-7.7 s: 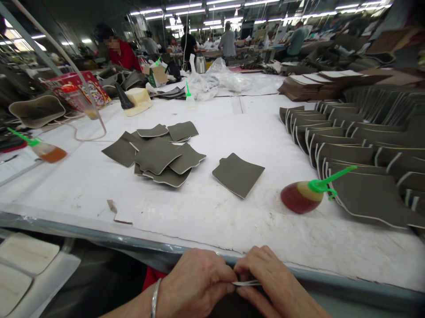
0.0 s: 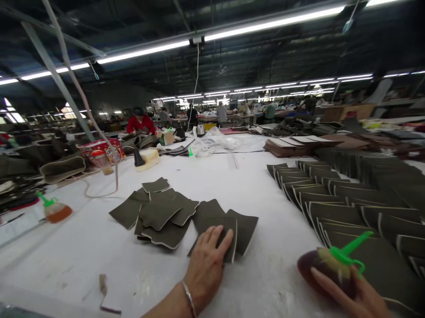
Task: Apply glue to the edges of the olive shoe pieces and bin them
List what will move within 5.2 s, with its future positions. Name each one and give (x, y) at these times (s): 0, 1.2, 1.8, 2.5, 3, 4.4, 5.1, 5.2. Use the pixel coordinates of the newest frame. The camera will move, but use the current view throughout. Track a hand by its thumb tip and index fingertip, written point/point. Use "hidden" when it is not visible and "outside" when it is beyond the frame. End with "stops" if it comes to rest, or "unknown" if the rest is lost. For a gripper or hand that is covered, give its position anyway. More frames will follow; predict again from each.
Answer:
glue bottle with green nozzle: hidden (333, 282) (333, 294) (337, 303) (318, 291) (294, 278) (294, 277) (295, 280)
olive shoe piece with tab: (214, 230) (218, 269) (214, 269) (211, 262) (211, 271) stops
olive shoe piece with tab: (224, 237) (201, 194) stops
left hand: (217, 254)/(232, 232) (224, 297)/(238, 285) (214, 308)/(221, 278) (216, 292)/(220, 287) (227, 274)/(243, 266) (227, 278)/(239, 263) stops

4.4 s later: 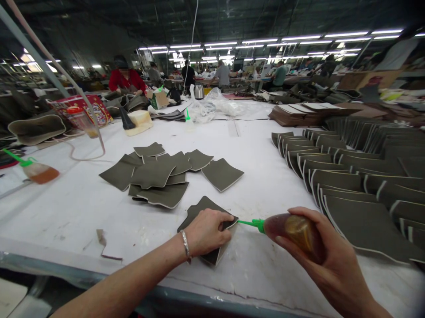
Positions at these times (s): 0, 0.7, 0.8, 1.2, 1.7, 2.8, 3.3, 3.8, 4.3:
glue bottle with green nozzle: (294, 234) (293, 233) (293, 235) (288, 246) (288, 252) (291, 256) (282, 272) (288, 245) (292, 238)
right hand: (280, 234)/(288, 214) (283, 233)/(291, 215) (284, 235)/(293, 217) (282, 241)/(286, 222) (282, 253)/(286, 233) (283, 260)/(287, 238) (281, 263)/(282, 241) (283, 246)/(288, 227) (288, 239)/(294, 222)

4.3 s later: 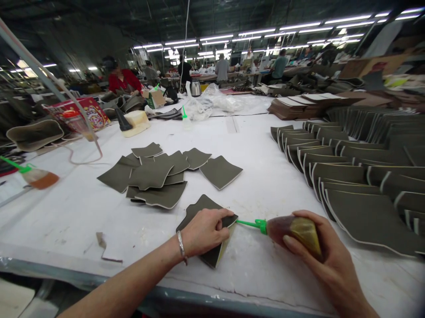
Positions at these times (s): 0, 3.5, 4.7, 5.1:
glue bottle with green nozzle: (292, 235) (336, 243) (293, 221) (291, 226)
olive shoe piece with tab: (220, 171) (212, 214) (211, 217) (211, 218)
left hand: (224, 231)/(237, 217) (224, 224)/(226, 218) (229, 225)/(236, 207) (228, 224)/(236, 207)
right hand: (288, 237)/(294, 219) (330, 248)/(335, 219) (280, 223)/(289, 203) (279, 229)/(287, 208)

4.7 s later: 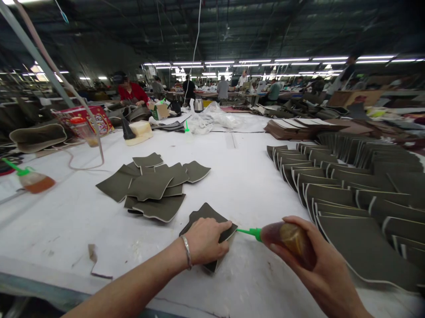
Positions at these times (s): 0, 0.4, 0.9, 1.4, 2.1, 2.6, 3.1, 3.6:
glue bottle with green nozzle: (287, 241) (285, 246) (278, 270) (275, 277) (286, 251) (289, 251) (287, 261) (281, 277)
right hand: (275, 243)/(284, 223) (274, 249)/(282, 228) (272, 264)/(276, 242) (269, 274)/(273, 248) (279, 252)/(286, 233) (284, 252)/(292, 232) (282, 255)/(287, 239) (279, 270)/(281, 252)

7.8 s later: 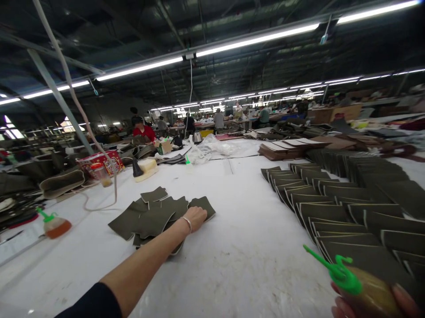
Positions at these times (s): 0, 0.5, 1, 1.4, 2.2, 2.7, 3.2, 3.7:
glue bottle with green nozzle: hidden hidden hidden (301, 282) (287, 272) (290, 276) (291, 278) (288, 297)
olive shoe piece with tab: (202, 208) (202, 207) (218, 265) stops
left hand: (207, 223)/(204, 218) (207, 223)/(204, 218) (220, 262)/(229, 265) (229, 271)/(243, 255) stops

